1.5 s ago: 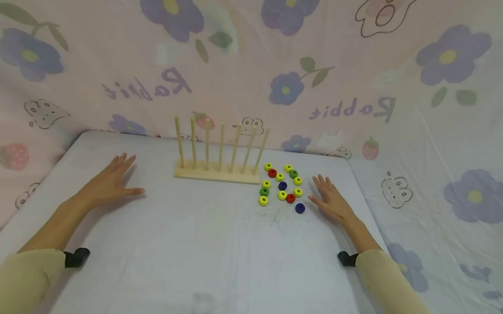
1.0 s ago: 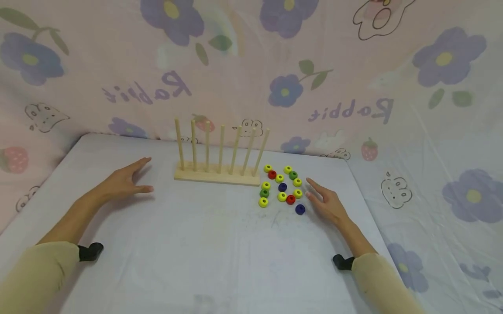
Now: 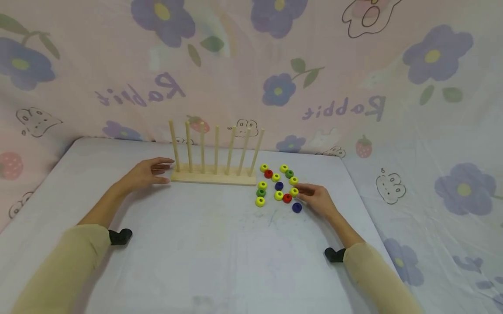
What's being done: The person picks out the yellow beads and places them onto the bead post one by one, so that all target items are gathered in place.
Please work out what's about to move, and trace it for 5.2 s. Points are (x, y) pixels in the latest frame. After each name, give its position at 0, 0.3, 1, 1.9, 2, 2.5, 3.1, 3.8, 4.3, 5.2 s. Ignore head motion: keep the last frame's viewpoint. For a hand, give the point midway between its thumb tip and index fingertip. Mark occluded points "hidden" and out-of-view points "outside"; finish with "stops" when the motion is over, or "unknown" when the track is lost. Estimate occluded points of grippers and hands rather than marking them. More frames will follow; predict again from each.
yellow bead: (294, 192) (294, 192) (294, 186) (288, 167) (285, 162) (279, 147) (275, 126) (254, 119) (235, 117) (197, 110)
right hand: (298, 192) (297, 192) (297, 187) (290, 168) (288, 163) (280, 147) (277, 126) (256, 118) (235, 117) (198, 110)

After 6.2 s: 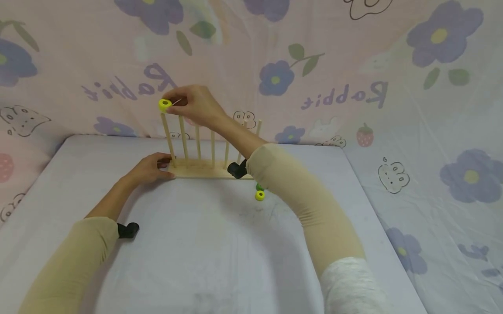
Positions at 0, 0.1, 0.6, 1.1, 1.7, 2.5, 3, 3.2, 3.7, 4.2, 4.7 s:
yellow bead: (165, 105) (163, 105) (161, 114) (162, 117) (175, 165) stops
right hand: (164, 105) (163, 105) (160, 113) (162, 117) (163, 112) (196, 97) (226, 97) (236, 98) (256, 107) (272, 123) (286, 139)

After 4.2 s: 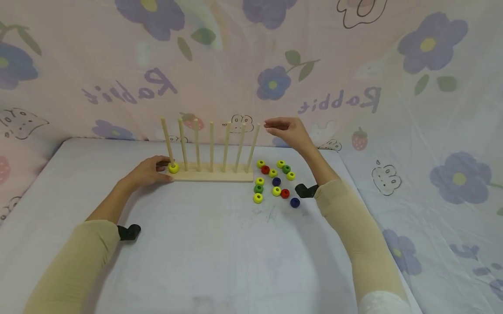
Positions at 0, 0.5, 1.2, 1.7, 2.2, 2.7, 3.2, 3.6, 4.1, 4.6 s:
yellow bead: (291, 176) (291, 176) (291, 176) (291, 176) (291, 176) (291, 176) (292, 174) (294, 170) (290, 161) (284, 150)
right hand: (270, 126) (283, 142) (293, 157) (296, 167) (297, 173) (295, 175) (296, 175) (297, 170) (293, 161) (286, 149)

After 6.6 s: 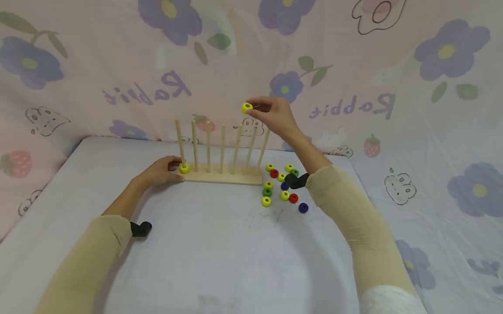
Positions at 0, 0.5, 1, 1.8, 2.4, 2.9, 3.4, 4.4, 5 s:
yellow bead: (247, 107) (223, 106) (204, 106) (181, 111) (176, 115) (175, 122) (184, 164) stops
right hand: (248, 107) (224, 105) (205, 105) (180, 111) (177, 115) (177, 120) (181, 116) (227, 106) (252, 109)

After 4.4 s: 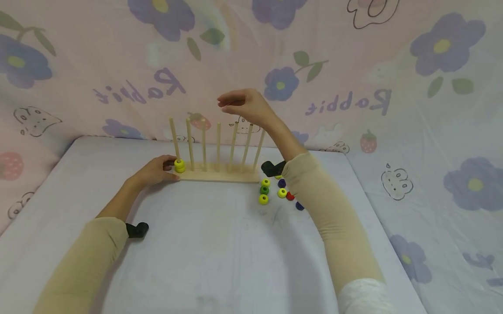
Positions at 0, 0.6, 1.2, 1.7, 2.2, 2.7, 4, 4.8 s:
right hand: (222, 103) (248, 107) (272, 118) (284, 131) (288, 144) (292, 157) (290, 164) (287, 156)

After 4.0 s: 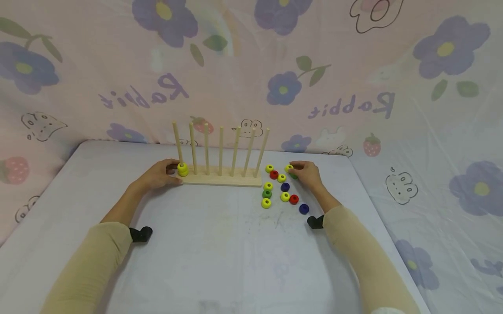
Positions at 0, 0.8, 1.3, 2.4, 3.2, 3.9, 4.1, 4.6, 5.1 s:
yellow bead: (289, 167) (288, 161) (286, 149) (280, 124) (261, 112) (241, 109) (235, 109) (218, 109) (202, 110)
right hand: (292, 167) (290, 159) (288, 147) (283, 123) (263, 110) (241, 107) (235, 106) (217, 107) (201, 108)

